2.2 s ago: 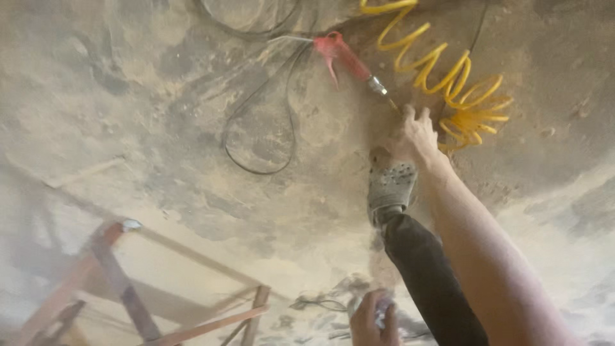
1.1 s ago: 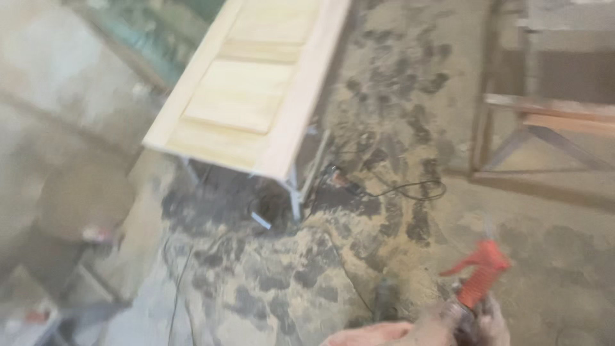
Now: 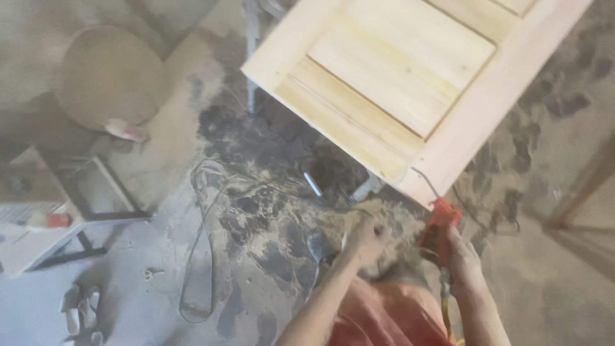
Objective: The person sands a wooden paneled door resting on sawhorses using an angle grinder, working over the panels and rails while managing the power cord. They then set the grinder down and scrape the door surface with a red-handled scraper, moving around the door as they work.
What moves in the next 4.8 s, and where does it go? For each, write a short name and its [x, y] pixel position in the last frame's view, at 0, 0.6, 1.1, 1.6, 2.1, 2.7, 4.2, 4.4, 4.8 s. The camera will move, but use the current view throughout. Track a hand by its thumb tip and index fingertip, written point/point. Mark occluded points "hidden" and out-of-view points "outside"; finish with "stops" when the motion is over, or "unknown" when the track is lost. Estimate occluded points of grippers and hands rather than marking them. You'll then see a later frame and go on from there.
red air blow gun: [441, 229] [474, 141] [494, 136] [345, 137] [291, 141] [276, 151] [330, 10] [331, 3] outside
yellow coiled air hose: [447, 317] [465, 240] [477, 220] [408, 208] [331, 194] [256, 225] [260, 10] outside outside
left hand: [391, 229]/[384, 229] [405, 154]/[403, 131] [394, 116]/[396, 97] [316, 88]/[325, 72] [307, 94]/[320, 77] [267, 128]/[288, 105] outside outside outside
right hand: [450, 220]/[429, 221] [483, 133]/[466, 137] [493, 139]/[476, 158] [334, 141]/[344, 140] [292, 138]/[293, 142] [269, 148]/[262, 153] [324, 11]/[320, 12] outside/[321, 2] outside

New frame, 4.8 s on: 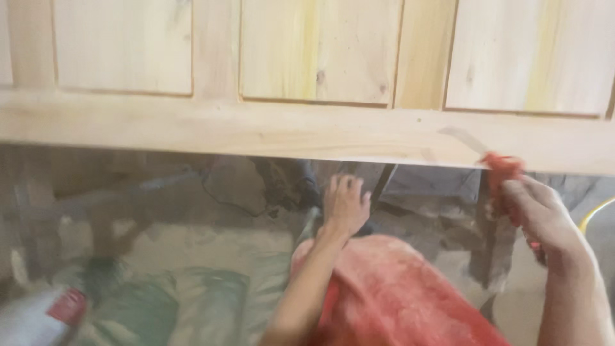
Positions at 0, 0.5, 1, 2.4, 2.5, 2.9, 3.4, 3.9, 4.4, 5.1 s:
red air blow gun: [503, 173] [419, 140] outside outside outside [330, 61] [248, 0] outside [266, 49] [140, 28]
yellow coiled air hose: [594, 211] [559, 129] outside outside outside outside outside outside outside outside
left hand: [368, 193]/[359, 179] [353, 136]/[350, 104] [356, 26]/outside [287, 44]/[268, 18] [279, 61]/[267, 36] [258, 108]/[256, 81] [231, 98]/[220, 70] [222, 65]/[214, 41] [230, 66]/[224, 44] [103, 64]/[81, 38]
right hand: [505, 182]/[493, 178] [410, 157]/[424, 164] outside outside outside [334, 54]/[357, 65] outside/[261, 15] outside [253, 43]/[272, 64] [136, 26]/[147, 27]

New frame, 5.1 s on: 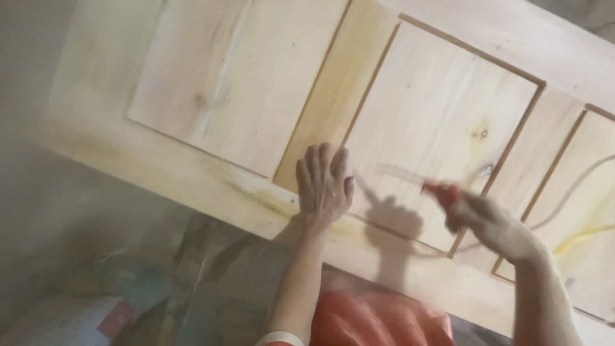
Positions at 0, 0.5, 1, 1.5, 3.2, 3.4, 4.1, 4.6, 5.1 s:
red air blow gun: [445, 195] [456, 67] [410, 155] [451, 149] [218, 106] outside outside [357, 79] [354, 186]
yellow coiled air hose: [581, 238] [588, 136] [549, 164] hidden [346, 114] [381, 68] [389, 36] [426, 109] [464, 183]
left hand: [351, 176]/[342, 145] [352, 168]/[341, 140] [359, 174]/[339, 144] [354, 175]/[338, 135] [257, 117]/[230, 88] [262, 102]/[231, 76] [276, 119]/[251, 91] [274, 114]/[254, 92] [271, 114]/[249, 90]
right hand: [457, 205]/[443, 188] [462, 73]/[453, 83] [412, 156]/[397, 160] [446, 157]/[434, 154] [223, 119]/[236, 90] outside outside [343, 68]/[347, 78] [356, 187]/[350, 185]

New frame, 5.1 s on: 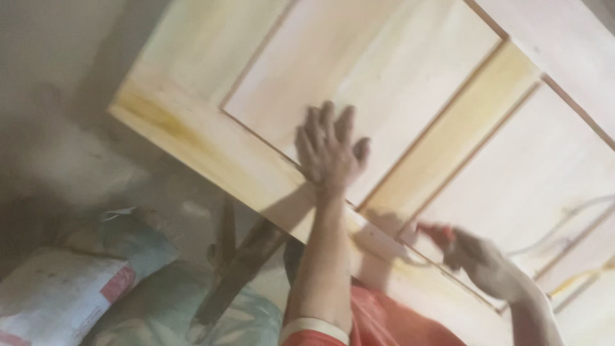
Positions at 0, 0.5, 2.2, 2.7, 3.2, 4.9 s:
red air blow gun: [439, 235] [512, 342] outside outside outside outside
yellow coiled air hose: [581, 279] outside outside outside outside outside
left hand: [365, 137]/[347, 104] [347, 138]/[338, 108] unknown
right hand: [446, 241]/[430, 231] outside/[510, 335] outside outside outside outside

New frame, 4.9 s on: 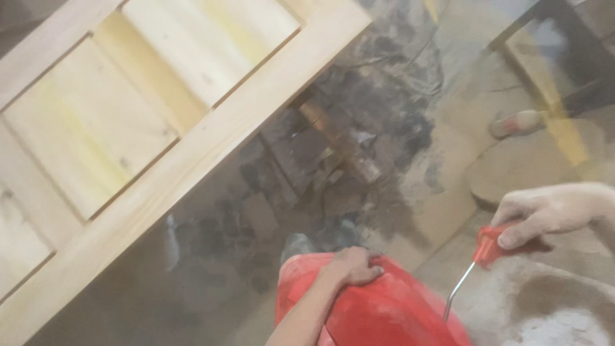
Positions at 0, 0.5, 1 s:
red air blow gun: [492, 245] [478, 209] [473, 94]
yellow coiled air hose: [557, 115] [437, 52] outside
right hand: [495, 252]/[497, 257] [488, 211]/[468, 208] [487, 115]/[476, 113]

